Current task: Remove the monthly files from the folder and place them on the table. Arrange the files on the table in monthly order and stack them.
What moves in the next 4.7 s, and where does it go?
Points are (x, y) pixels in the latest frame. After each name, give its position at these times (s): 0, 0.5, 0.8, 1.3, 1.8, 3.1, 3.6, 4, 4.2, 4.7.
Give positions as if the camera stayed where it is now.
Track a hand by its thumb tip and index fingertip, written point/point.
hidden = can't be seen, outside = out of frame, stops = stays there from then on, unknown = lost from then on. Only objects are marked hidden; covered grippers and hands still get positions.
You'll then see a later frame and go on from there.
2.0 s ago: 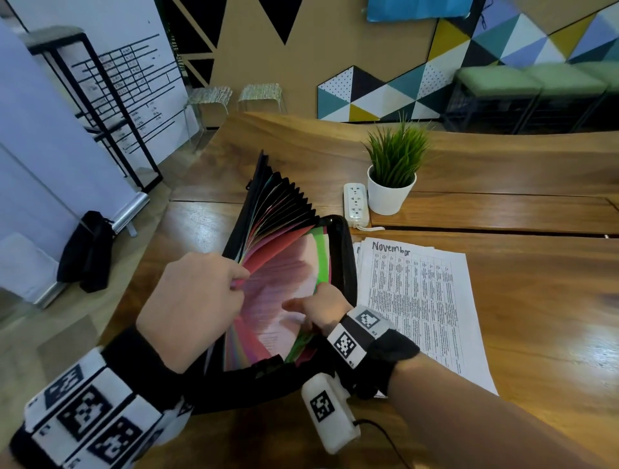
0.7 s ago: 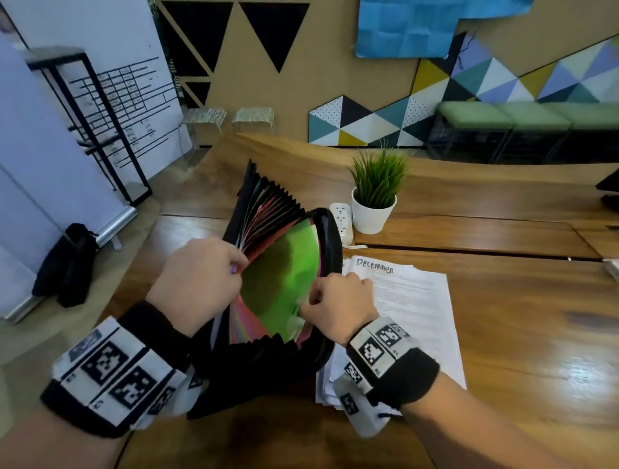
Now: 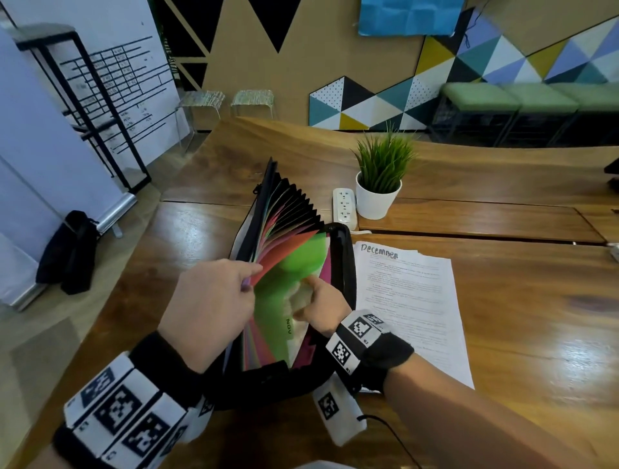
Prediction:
black accordion folder: (280, 295) (258, 281) (257, 280) (271, 285) (267, 275) (249, 272) (256, 290) (224, 300) stops
stack of monthly papers: (411, 314) (411, 314) (411, 314) (411, 314) (411, 314) (411, 314) (411, 314) (411, 314) (407, 318) (400, 332)
October paper sheet: hidden (394, 284) (401, 316) (412, 307) (412, 307) (412, 307) (412, 307) (412, 307) (426, 315) (411, 329)
left hand: (250, 275)/(267, 253) (221, 252)/(236, 238) (220, 255)/(236, 242) (240, 255)/(254, 247) (261, 278)/(247, 274) (189, 240)/(202, 229) (235, 265)/(247, 244) (292, 318)/(298, 292) (333, 310)/(329, 292) (338, 338)/(336, 328)
right hand: (293, 314)/(295, 284) (441, 284)/(435, 254) (450, 324)/(457, 296) (295, 308)/(289, 257) (295, 286)/(290, 228) (307, 304)/(293, 296) (431, 328)/(451, 315) (428, 353)/(457, 331) (456, 338)/(467, 335) (421, 350)/(439, 326)

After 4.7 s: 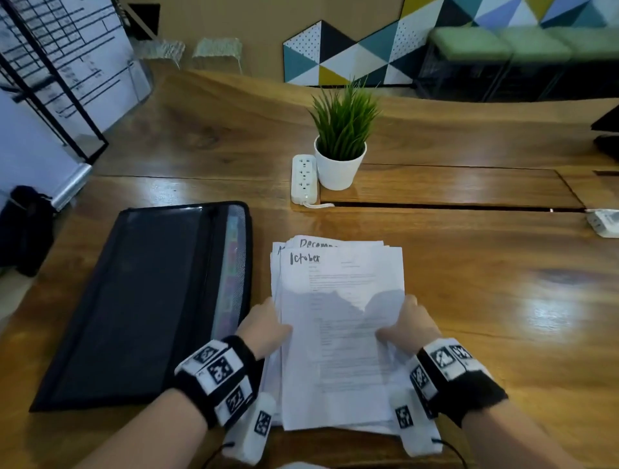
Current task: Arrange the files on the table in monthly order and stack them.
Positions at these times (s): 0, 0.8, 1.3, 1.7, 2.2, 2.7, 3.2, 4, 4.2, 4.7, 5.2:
stack of monthly papers: (337, 334) (323, 349) (330, 342) (322, 344) (324, 349) (330, 352) (331, 345) (333, 352) (333, 355) (335, 345) (350, 342)
October paper sheet: (342, 337) (318, 355) (325, 345) (312, 348) (319, 353) (329, 365) (329, 358) (329, 366) (333, 369) (334, 354) (356, 355)
left hand: (287, 328)/(287, 315) (277, 261)/(282, 255) (300, 267)/(302, 251) (293, 272)/(297, 253) (291, 249)/(290, 248) (290, 254)/(303, 254) (313, 264)/(309, 261) (305, 275)/(304, 263) (303, 275)/(304, 257) (299, 261)/(300, 249) (306, 260)/(308, 251)
right hand: (379, 334)/(401, 306) (346, 276)/(343, 260) (358, 277)/(349, 272) (361, 298)/(359, 301) (355, 282)/(350, 286) (346, 289)/(340, 291) (349, 295)/(347, 295) (343, 307)/(338, 306) (340, 293)/(336, 292) (338, 304)/(327, 298) (341, 299)/(336, 293)

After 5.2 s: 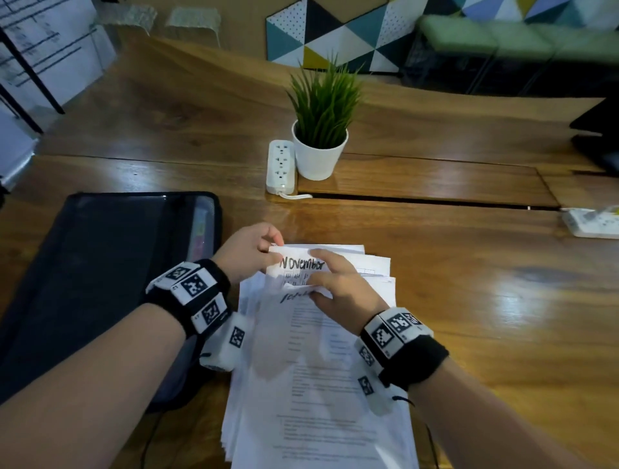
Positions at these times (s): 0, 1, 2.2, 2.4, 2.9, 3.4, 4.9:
October paper sheet: (323, 377) (319, 389) (320, 379) (318, 382) (320, 380) (320, 379) (322, 385)
left hand: (279, 257)/(281, 248) (284, 268)/(279, 252) (292, 257)/(285, 255) (266, 249)/(269, 240) (273, 260)/(274, 250) (267, 246)/(269, 244) (265, 258)/(269, 253)
right hand: (315, 299)/(310, 292) (317, 317)/(306, 319) (313, 295)/(307, 291) (318, 306)/(315, 309) (317, 302)/(308, 296) (321, 299)/(311, 301) (323, 304)/(314, 302)

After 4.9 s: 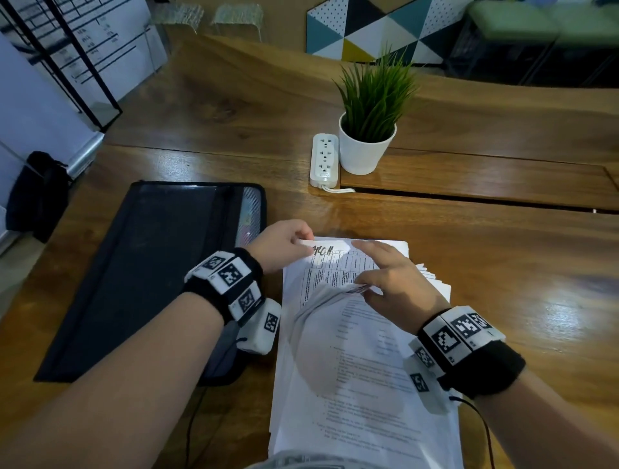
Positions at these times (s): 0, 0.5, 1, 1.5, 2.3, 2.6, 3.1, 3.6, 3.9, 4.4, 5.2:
stack of monthly papers: (360, 350) (362, 348) (366, 350) (366, 351) (367, 354) (366, 356) (370, 349) (369, 350) (403, 371) (369, 347) (357, 351)
October paper sheet: (364, 377) (363, 374) (368, 374) (368, 375) (368, 381) (368, 383) (373, 359) (375, 350) (408, 371) (361, 240) hidden
January paper sheets: hidden (341, 259) (349, 259) (348, 258) (346, 256) (353, 262) (309, 220) (206, 158) (316, 308) (370, 357) (354, 357)
left hand: (310, 249)/(314, 244) (295, 251)/(288, 232) (325, 272)/(318, 248) (306, 260)/(311, 235) (326, 269)/(323, 254) (321, 265)/(312, 264) (270, 198)/(272, 185) (148, 124)/(151, 120) (275, 240)/(280, 236) (330, 289)/(334, 275) (325, 296)/(324, 283)
right hand: (367, 298)/(358, 295) (367, 293)/(357, 295) (376, 293)/(358, 292) (377, 298)/(360, 300) (380, 298)/(361, 298) (385, 307)/(369, 306) (372, 266)/(352, 256) (376, 261)/(368, 254) (399, 245)/(385, 233) (374, 238)/(360, 235) (354, 259)/(355, 249)

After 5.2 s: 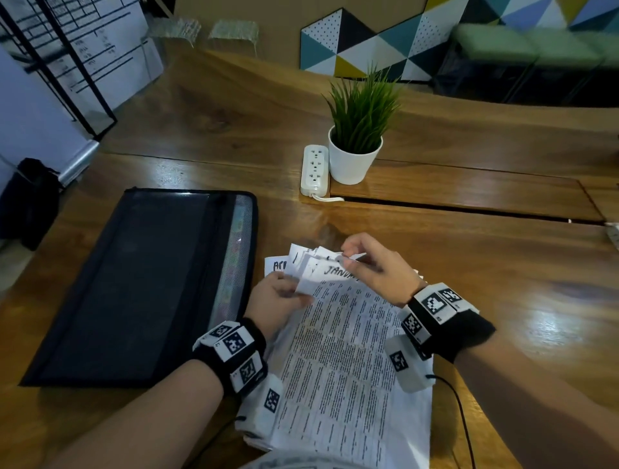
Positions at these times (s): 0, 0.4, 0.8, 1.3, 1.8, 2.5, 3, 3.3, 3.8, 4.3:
January paper sheets: (340, 360) (340, 364) (337, 373) (338, 378) (340, 385) (338, 384) (338, 383) (338, 388) (338, 384) (341, 390)
left hand: (313, 301)/(313, 288) (316, 293)/(316, 290) (302, 284)/(291, 252) (292, 269)/(300, 262) (309, 282)/(306, 267) (300, 278)/(302, 265) (295, 272)/(302, 264) (295, 271)/(301, 261) (293, 270)/(300, 261) (315, 284)/(304, 266)
right hand: (341, 264)/(342, 254) (338, 288)/(331, 269) (356, 314)/(352, 311) (356, 316)/(349, 315) (343, 288)/(338, 272) (343, 298)/(340, 299) (337, 294)/(331, 296) (358, 316)/(346, 310) (346, 299)/(338, 255) (357, 298)/(346, 263)

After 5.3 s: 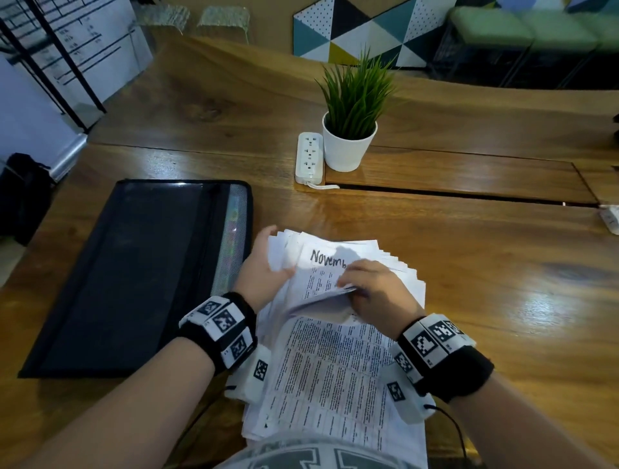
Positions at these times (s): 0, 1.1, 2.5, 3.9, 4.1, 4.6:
left hand: (293, 268)/(280, 231) (298, 259)/(298, 274) (300, 273)/(304, 268) (309, 258)/(301, 273) (306, 265)/(308, 267) (303, 266)/(306, 266)
right hand: (356, 291)/(336, 282) (362, 304)/(342, 298) (357, 294)/(343, 289) (347, 291)/(345, 283) (343, 288)/(342, 280) (342, 289)/(341, 280)

